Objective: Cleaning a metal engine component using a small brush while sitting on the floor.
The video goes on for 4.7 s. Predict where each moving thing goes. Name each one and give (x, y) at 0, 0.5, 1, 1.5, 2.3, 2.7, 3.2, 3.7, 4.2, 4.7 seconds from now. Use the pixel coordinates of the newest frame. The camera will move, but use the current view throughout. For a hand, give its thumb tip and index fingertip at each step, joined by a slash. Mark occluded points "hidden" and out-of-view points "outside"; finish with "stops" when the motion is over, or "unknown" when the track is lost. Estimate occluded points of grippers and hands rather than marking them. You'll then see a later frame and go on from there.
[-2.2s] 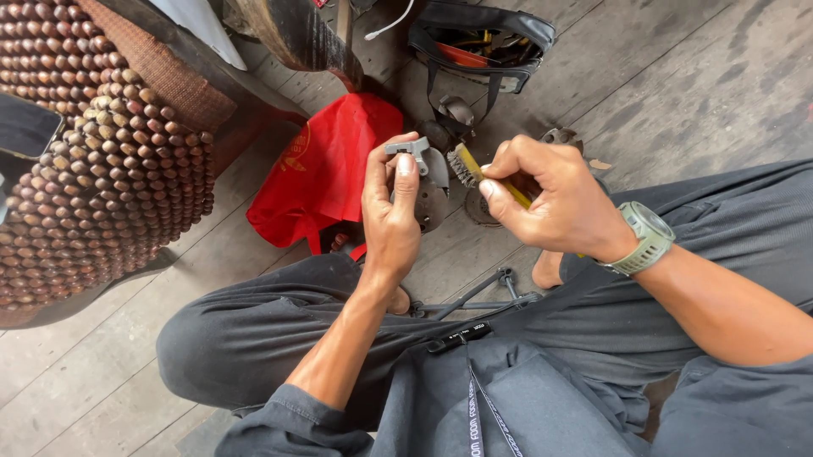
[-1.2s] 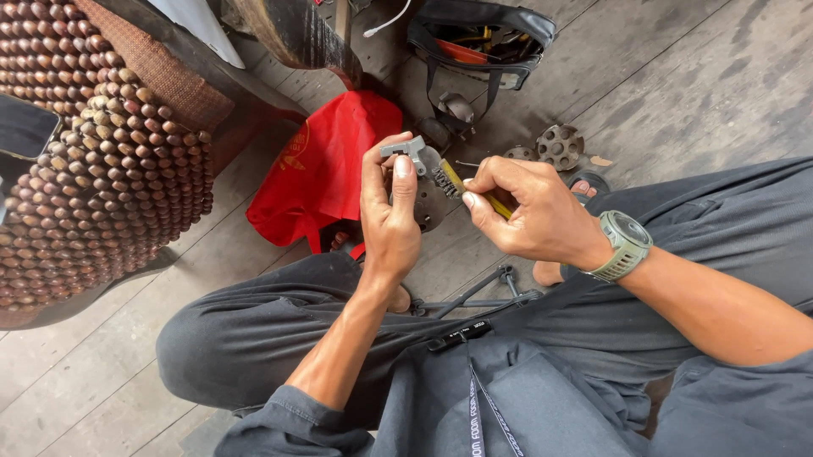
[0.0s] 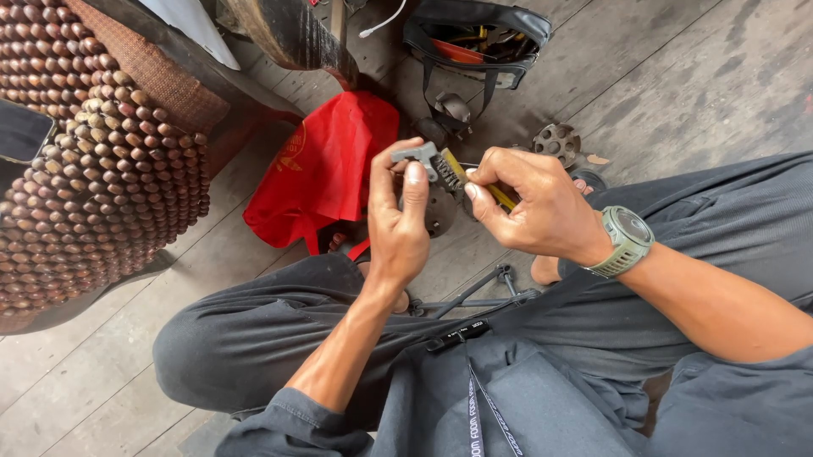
gray metal engine component: (423, 165) (419, 163) (426, 166) (417, 165) (424, 168) (424, 168) (426, 172) (424, 177) (424, 181) (420, 188)
left hand: (420, 168)/(421, 141) (410, 167)/(414, 140) (424, 171)/(427, 143) (405, 168)/(411, 140) (418, 171)/(423, 144) (414, 165)/(423, 143) (415, 164)/(426, 143) (413, 162)/(425, 143) (413, 161)/(427, 148) (399, 156)/(416, 163)
right hand: (475, 183)/(483, 192) (474, 188)/(481, 200) (477, 181)/(484, 193) (474, 186)/(478, 199) (480, 174)/(488, 191) (471, 178)/(493, 200) (472, 183)/(495, 204) (474, 185)/(504, 208) (475, 183)/(502, 205) (471, 198)/(496, 218)

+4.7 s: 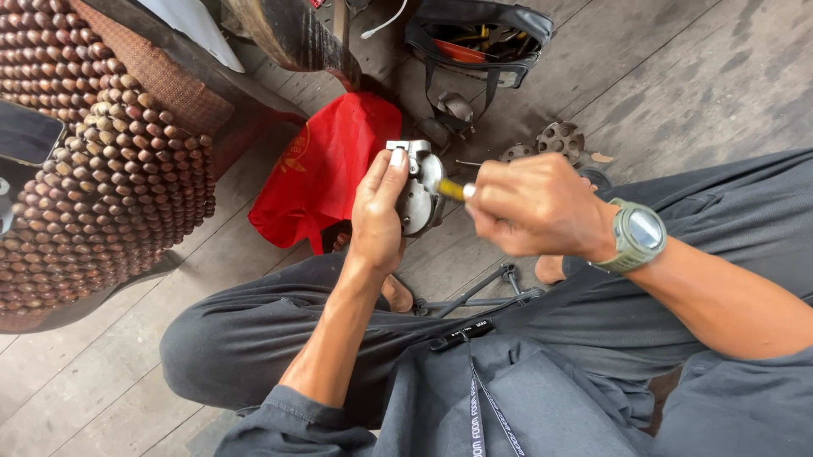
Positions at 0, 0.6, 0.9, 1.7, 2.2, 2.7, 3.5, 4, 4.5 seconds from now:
gray metal engine component: (419, 187) (426, 197) (430, 199) (429, 202) (430, 199) stops
yellow toothbrush: (514, 201) (509, 172) (514, 159) (518, 152) (498, 187) (525, 145) (502, 193) (532, 142) (502, 187)
left hand: (398, 155)/(416, 161) (405, 154)/(447, 160) (412, 159)/(454, 164) (416, 160)/(456, 167) (422, 156)/(452, 168) (416, 159)/(456, 165) (428, 165)/(441, 169) (439, 155)/(462, 178) (425, 161)/(452, 179)
right hand: (470, 196)/(495, 216) (474, 187)/(481, 199) (476, 184)/(486, 195) (478, 180)/(490, 192) (462, 214)/(472, 227) (482, 171)/(498, 180) (462, 222)/(471, 235) (487, 166)/(499, 180) (459, 216)/(473, 229)

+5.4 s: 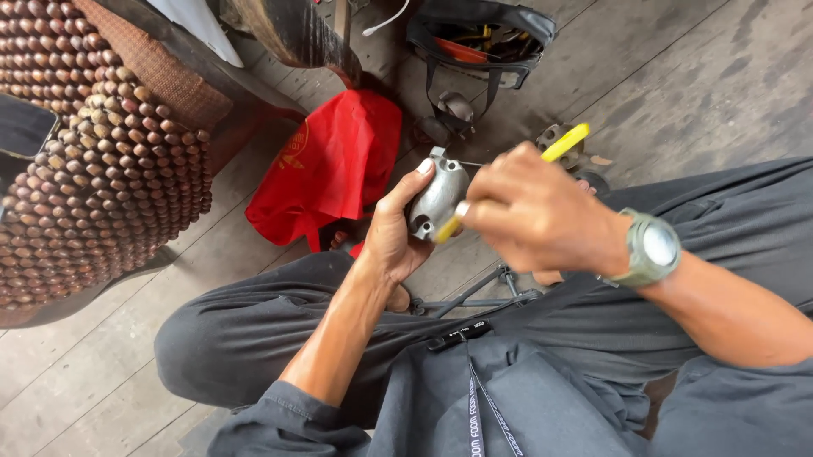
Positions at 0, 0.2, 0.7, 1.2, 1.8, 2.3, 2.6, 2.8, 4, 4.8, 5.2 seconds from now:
gray metal engine component: (437, 197) (437, 199) (436, 200) (432, 199) (427, 189) (429, 183) (426, 184) (427, 188) (432, 192) (421, 187) (425, 192)
yellow toothbrush: (511, 183) (541, 143) (507, 180) (522, 157) (519, 161) (529, 154) (529, 154) (524, 162) (530, 177) (513, 200) (516, 165)
left hand: (428, 161)/(452, 168) (425, 157)/(453, 147) (422, 158)/(454, 154) (416, 157)/(450, 159) (402, 151)/(428, 163) (413, 151)/(409, 150) (420, 155)/(400, 156) (419, 154)/(405, 160) (430, 163)/(418, 165) (420, 161)/(408, 156) (419, 157)/(421, 169)
right hand: (472, 207)/(477, 222) (497, 164)/(500, 178) (469, 204)/(475, 216) (480, 179)/(489, 193) (476, 178)/(482, 190) (480, 172)/(489, 187) (478, 175)/(490, 187) (475, 180)/(483, 196) (494, 189)/(502, 197) (475, 210)/(480, 204) (473, 173)/(478, 182)

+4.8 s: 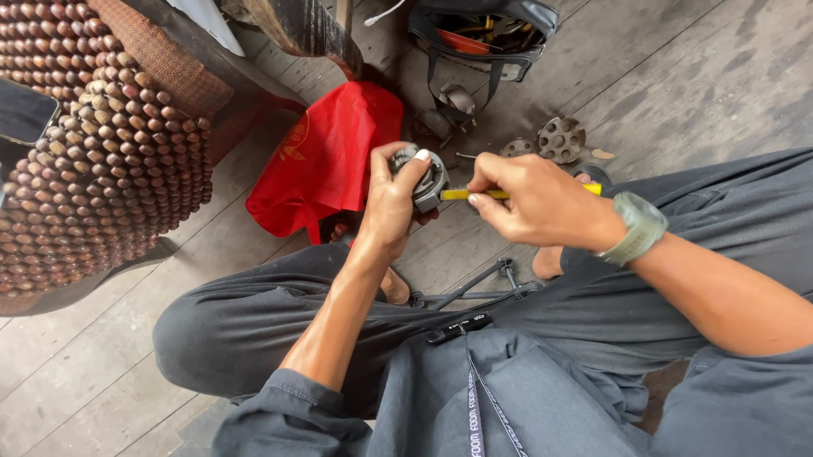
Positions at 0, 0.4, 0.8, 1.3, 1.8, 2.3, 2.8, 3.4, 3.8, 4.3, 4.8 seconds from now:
gray metal engine component: (424, 179) (428, 184) (430, 181) (443, 167) (446, 175) (443, 180) (446, 179) (444, 196) stops
yellow toothbrush: (518, 193) (523, 156) (527, 146) (546, 133) (551, 147) (543, 161) (547, 155) (545, 179) (551, 175) (544, 162) (539, 178)
left hand: (424, 153)/(412, 148) (423, 148)/(425, 161) (420, 136)/(445, 161) (467, 192)/(444, 131) (456, 198)/(452, 144) (436, 191)/(458, 150) (447, 188)/(458, 146) (446, 204)/(454, 165) (457, 206)/(455, 167) (459, 207)/(447, 163) (456, 202)/(449, 164)
right hand: (479, 202)/(484, 197) (479, 164)/(484, 173) (493, 141)/(501, 136) (516, 143)/(520, 123) (517, 167)/(518, 154) (510, 172)/(515, 175) (518, 170)/(519, 168) (511, 189)/(516, 193) (515, 190)/(524, 190) (499, 171)/(515, 182) (508, 185)/(507, 193)

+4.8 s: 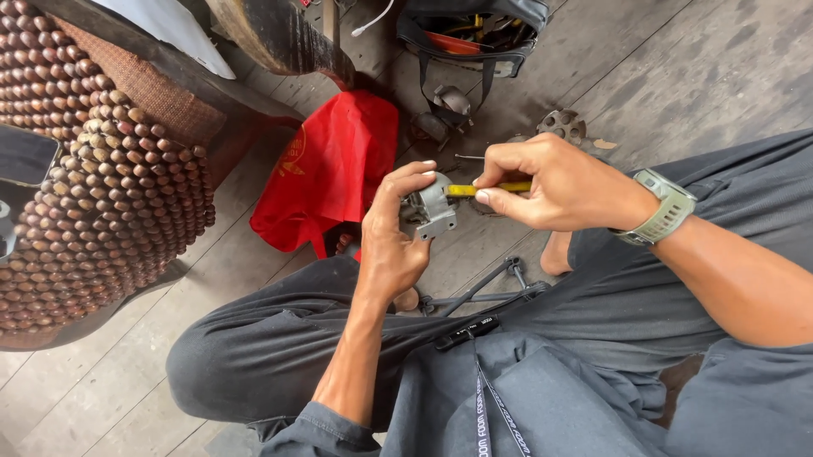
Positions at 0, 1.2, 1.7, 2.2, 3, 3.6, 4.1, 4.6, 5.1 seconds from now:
gray metal engine component: (429, 206) (436, 204) (432, 203) (433, 206) (427, 202) (409, 192) (414, 196) (418, 196) (410, 194)
yellow toothbrush: (523, 185) (534, 180) (536, 172) (528, 186) (542, 136) (516, 161) (516, 163) (520, 155) (536, 133)
left hand: (445, 213)/(434, 177) (442, 230)/(438, 178) (439, 236)/(432, 176) (449, 214)/(436, 178) (426, 237)/(422, 174) (382, 179)/(422, 174) stops
right hand: (493, 194)/(493, 202) (506, 198)/(502, 187) (488, 182)/(501, 185) (493, 195)/(498, 199) (499, 145)/(507, 134) (485, 182)/(483, 171) (479, 175)/(479, 173) (479, 179)/(468, 176) (489, 160)/(478, 160)

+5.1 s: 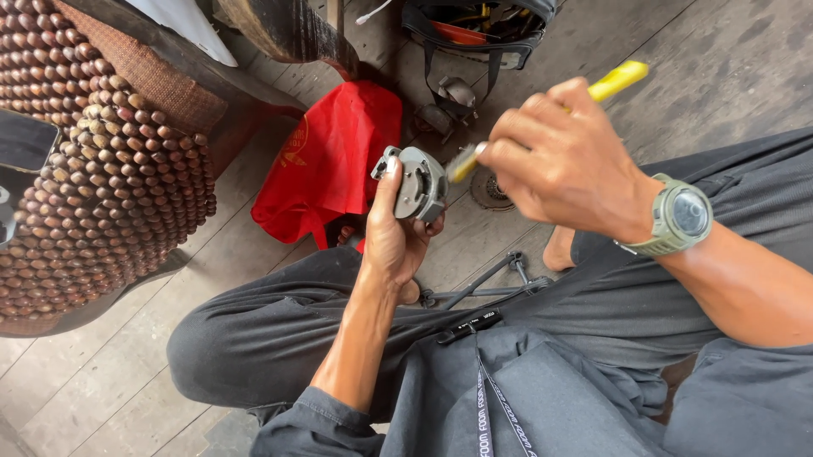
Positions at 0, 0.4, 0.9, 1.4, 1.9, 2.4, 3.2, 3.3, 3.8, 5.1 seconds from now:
gray metal engine component: (414, 184) (421, 188) (417, 189) (367, 174) (386, 180) (407, 185) (421, 198) (422, 198) (399, 183) (393, 185)
yellow toothbrush: (544, 122) (525, 138) (516, 164) (507, 213) (497, 192) (495, 190) (501, 140) (502, 141) (495, 158) (475, 147)
left hand: (391, 166)/(425, 166) (401, 166)/(435, 173) (390, 167)/(422, 163) (356, 163)/(371, 158) (355, 154)/(401, 167) (380, 162)/(427, 177) (399, 171)/(442, 190) (401, 172)/(438, 188) (372, 162)/(418, 170) (369, 170)/(403, 174)
right hand: (495, 150)/(484, 149) (489, 161)/(482, 156) (488, 176)/(483, 160) (470, 205)/(469, 203) (465, 185)/(466, 171) (464, 184)/(463, 168) (477, 167)/(475, 148) (479, 170)/(477, 152) (476, 178)/(474, 162) (441, 181)/(434, 183)

